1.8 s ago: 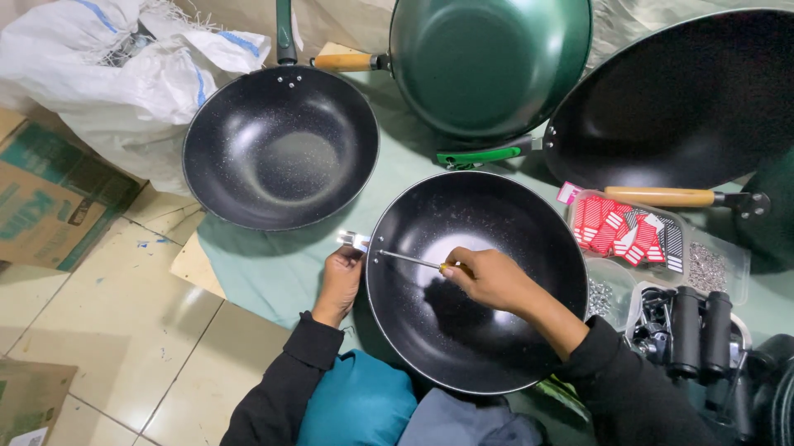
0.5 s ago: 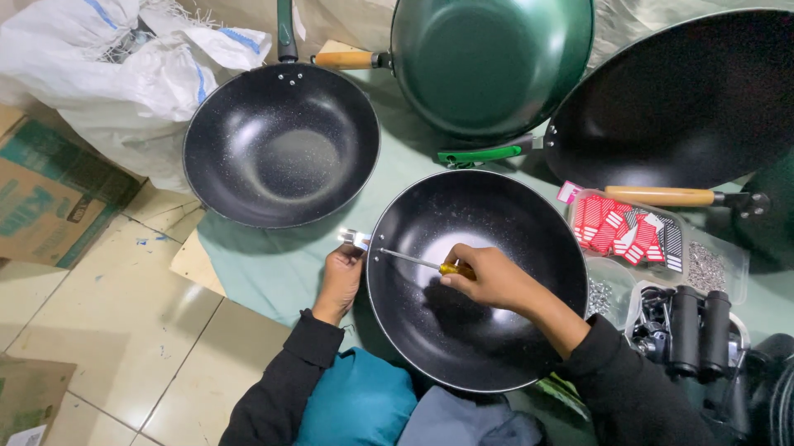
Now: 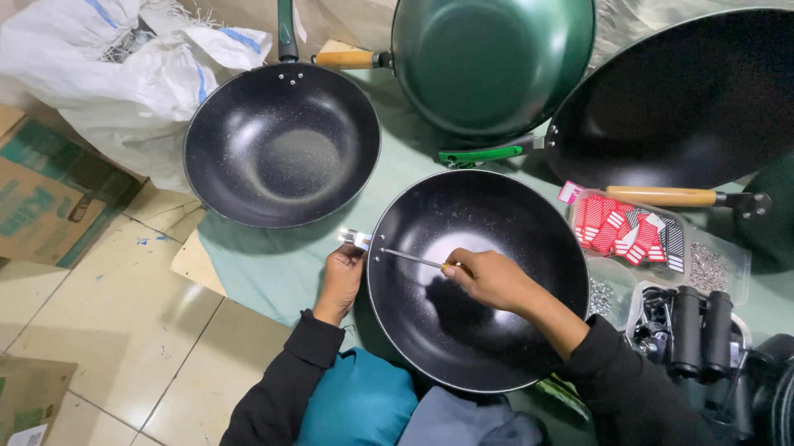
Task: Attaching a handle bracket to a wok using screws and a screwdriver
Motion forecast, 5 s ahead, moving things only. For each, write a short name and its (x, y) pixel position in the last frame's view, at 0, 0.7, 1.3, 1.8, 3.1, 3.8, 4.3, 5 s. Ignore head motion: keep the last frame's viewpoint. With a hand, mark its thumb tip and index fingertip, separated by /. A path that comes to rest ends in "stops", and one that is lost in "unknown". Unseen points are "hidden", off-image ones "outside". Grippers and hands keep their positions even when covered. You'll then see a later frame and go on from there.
right hand: (447, 271)/(451, 270) (445, 286)/(446, 272) (446, 276)/(449, 268) (446, 271)/(449, 267) (443, 286)/(448, 273) stops

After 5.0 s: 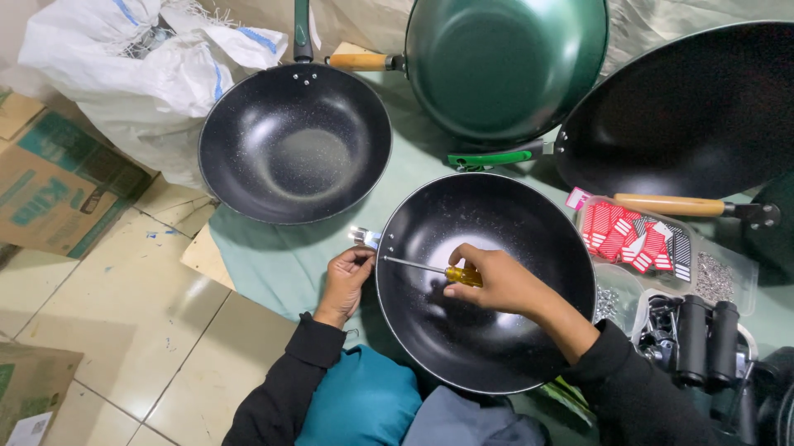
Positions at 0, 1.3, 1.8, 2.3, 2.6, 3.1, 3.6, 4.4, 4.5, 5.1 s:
right hand: (448, 291)/(452, 268) (452, 288)/(454, 269) (452, 281)/(457, 272) (453, 276)/(458, 272) (451, 284)/(455, 273) (452, 274)/(456, 273) (449, 289)/(451, 269) (448, 293)/(452, 272) (450, 289)/(455, 274) (452, 274)/(454, 275)

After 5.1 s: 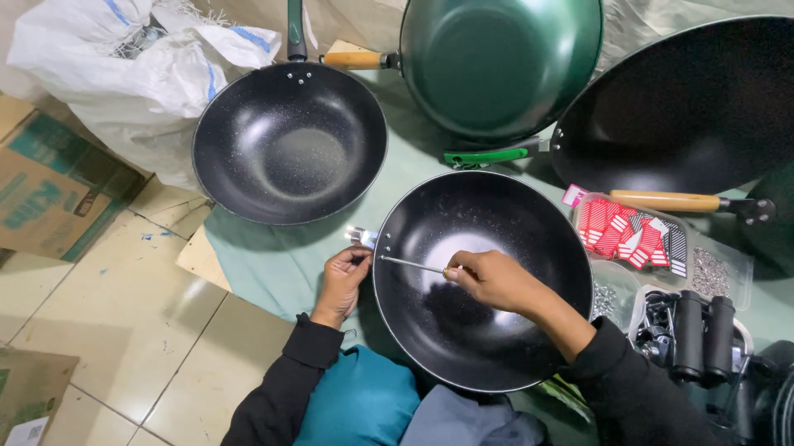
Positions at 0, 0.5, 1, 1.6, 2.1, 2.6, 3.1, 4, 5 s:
yellow-handled screwdriver: (444, 271) (444, 275) (445, 273) (444, 274) (444, 276) (444, 276) (444, 275) (445, 275) (532, 270)
left hand: (374, 258)/(371, 253) (375, 258)/(371, 253) (375, 258)/(372, 252) (374, 257)/(371, 252) (374, 257)/(372, 252) (374, 257)/(372, 252) (374, 257)/(371, 252) (376, 257)/(372, 251) (471, 277)/(475, 266)
right hand: (449, 272)/(451, 273) (445, 290)/(450, 273) (447, 281)/(450, 274) (442, 284)/(447, 274) (443, 291)/(449, 277) (445, 288)/(452, 278) (447, 279)/(452, 280) (446, 276)/(447, 277) (522, 274)/(521, 268)

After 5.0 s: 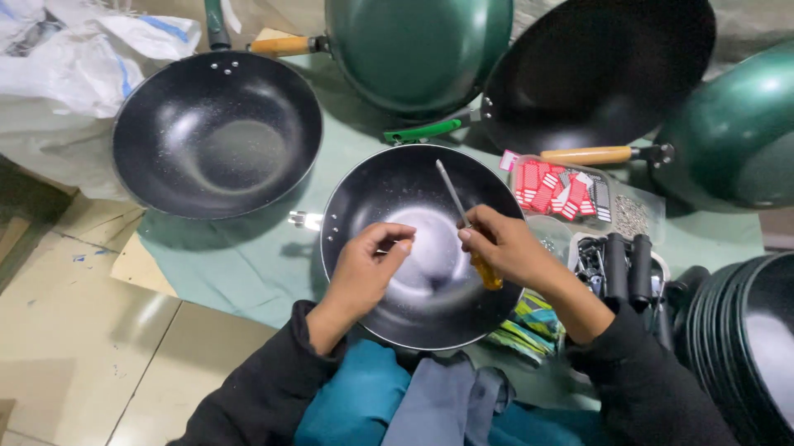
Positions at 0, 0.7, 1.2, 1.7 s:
yellow-handled screwdriver: (470, 230) (635, 298) (629, 298) (644, 316)
black plastic handle grip: (617, 269) (617, 269) (617, 269) (622, 289)
left hand: (411, 242)/(414, 231) (642, 340)/(634, 312) (641, 352)/(634, 327) (612, 310)/(611, 308)
right hand: (461, 235)/(460, 230) (624, 283)/(636, 278) (621, 290)/(636, 282) (616, 258)/(620, 258)

